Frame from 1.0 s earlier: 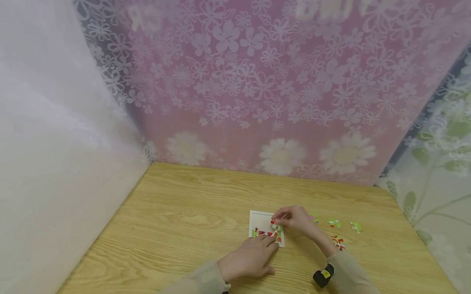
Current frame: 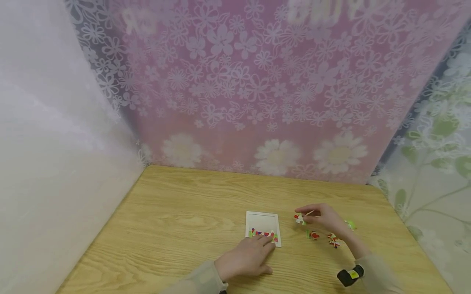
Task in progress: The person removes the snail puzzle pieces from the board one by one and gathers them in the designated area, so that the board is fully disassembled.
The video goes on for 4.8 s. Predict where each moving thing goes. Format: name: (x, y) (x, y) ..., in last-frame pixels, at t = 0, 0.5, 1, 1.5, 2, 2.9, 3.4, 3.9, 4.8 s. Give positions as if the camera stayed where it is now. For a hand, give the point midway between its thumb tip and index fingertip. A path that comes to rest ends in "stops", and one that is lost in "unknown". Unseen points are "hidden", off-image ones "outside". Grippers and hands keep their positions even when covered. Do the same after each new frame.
white, red and green puzzle piece: (300, 219) (326, 218) (349, 226) (357, 243) stops
right hand: (303, 213) (331, 212) (355, 222) (359, 237) (358, 240) (339, 223) (298, 213) (262, 219) (255, 227)

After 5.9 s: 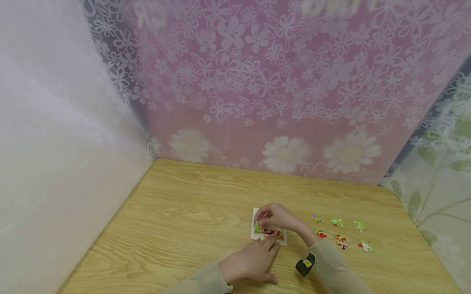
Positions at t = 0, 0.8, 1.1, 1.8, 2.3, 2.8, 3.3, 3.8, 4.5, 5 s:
green corner puzzle piece with purple tab: (260, 228) (274, 225) (291, 225) (322, 238) (323, 256) (325, 262) stops
right hand: (262, 222) (278, 218) (295, 218) (327, 232) (325, 252) (325, 256) (323, 247) (306, 228) (275, 220) (269, 225)

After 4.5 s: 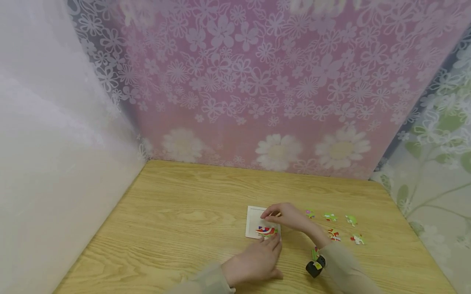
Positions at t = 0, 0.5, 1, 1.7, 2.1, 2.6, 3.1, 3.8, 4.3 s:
red, white and purple striped puzzle piece: (265, 231) (264, 231) (264, 231) (264, 231) (263, 231) (263, 230) (266, 222) (271, 219) (288, 218)
right hand: (269, 217) (263, 223) (263, 225) (264, 225) (266, 228) (266, 229) (268, 223) (274, 217) (291, 214)

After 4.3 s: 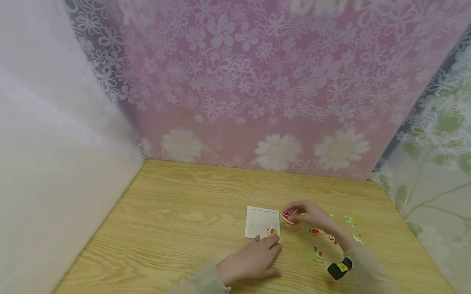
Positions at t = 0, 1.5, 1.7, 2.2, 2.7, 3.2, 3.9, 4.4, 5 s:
red, white and purple striped puzzle piece: (288, 219) (340, 254) stops
left hand: (286, 258) (279, 252) (276, 251) (273, 252) (273, 255) stops
right hand: (290, 215) (341, 247) (341, 249) (341, 252) (337, 241) (318, 220) (288, 215) (278, 221) (276, 227)

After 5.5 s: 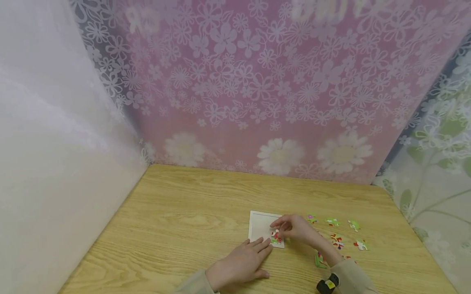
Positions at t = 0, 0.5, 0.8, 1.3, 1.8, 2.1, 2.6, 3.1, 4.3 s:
green, red and orange corner puzzle piece: (276, 237) (277, 237) (277, 234) (289, 226) (305, 226) (318, 228) (347, 234) (369, 251) (370, 264)
right hand: (279, 230) (279, 234) (280, 230) (291, 222) (307, 221) (320, 223) (351, 229) (374, 245) (369, 254)

